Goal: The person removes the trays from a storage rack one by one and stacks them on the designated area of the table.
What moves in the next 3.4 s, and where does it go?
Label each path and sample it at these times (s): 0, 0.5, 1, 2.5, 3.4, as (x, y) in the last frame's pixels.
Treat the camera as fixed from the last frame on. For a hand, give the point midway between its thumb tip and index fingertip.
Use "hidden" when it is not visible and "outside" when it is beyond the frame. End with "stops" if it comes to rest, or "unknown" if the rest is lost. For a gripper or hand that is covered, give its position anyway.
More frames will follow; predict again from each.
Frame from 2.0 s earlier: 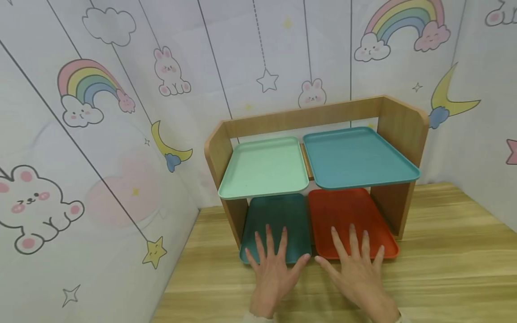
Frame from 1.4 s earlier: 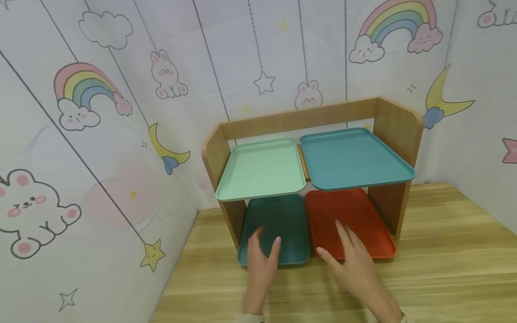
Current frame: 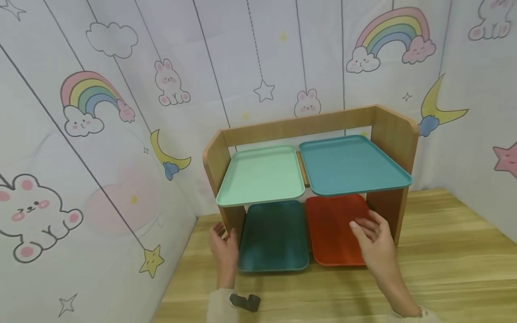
right hand: (355, 215) (373, 203) (392, 191) (392, 178) (405, 190)

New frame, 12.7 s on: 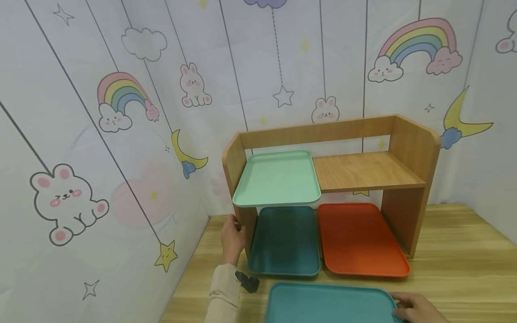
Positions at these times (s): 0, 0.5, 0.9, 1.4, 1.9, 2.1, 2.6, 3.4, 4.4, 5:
right hand: (382, 300) (383, 303) (384, 304) (388, 291) (381, 255) (375, 244) (358, 225) (333, 202) (310, 192) (309, 191)

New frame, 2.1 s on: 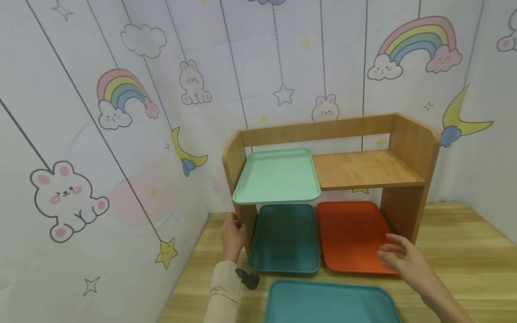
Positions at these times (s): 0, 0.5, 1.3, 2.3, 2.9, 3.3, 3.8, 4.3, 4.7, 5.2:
mint green tray: (278, 175) (278, 175) (278, 175) (278, 175) (278, 176) (280, 177) (282, 181) (284, 186) (291, 187) (295, 191)
right hand: (375, 242) (358, 223) (332, 200) (309, 189) (309, 189) (313, 190) (319, 193) (323, 199) (332, 202) (342, 206)

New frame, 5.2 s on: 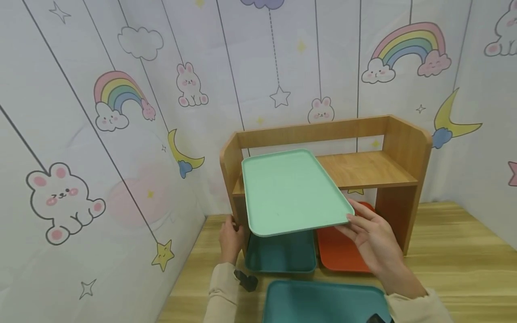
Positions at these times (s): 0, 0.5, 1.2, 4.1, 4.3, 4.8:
mint green tray: (292, 191) (296, 197) (305, 208) (341, 277) (343, 283) (344, 293)
right hand: (339, 204) (347, 207) (365, 210) (400, 244) (399, 246) (397, 254)

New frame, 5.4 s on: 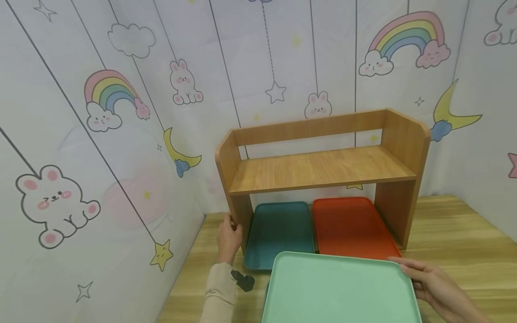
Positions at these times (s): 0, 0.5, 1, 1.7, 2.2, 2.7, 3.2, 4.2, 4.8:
mint green tray: (342, 299) (338, 301) (337, 304) (334, 305) stops
right hand: (388, 259) (380, 263) (375, 267) (373, 275) (371, 274) (370, 275) (375, 273) (382, 257) (386, 255)

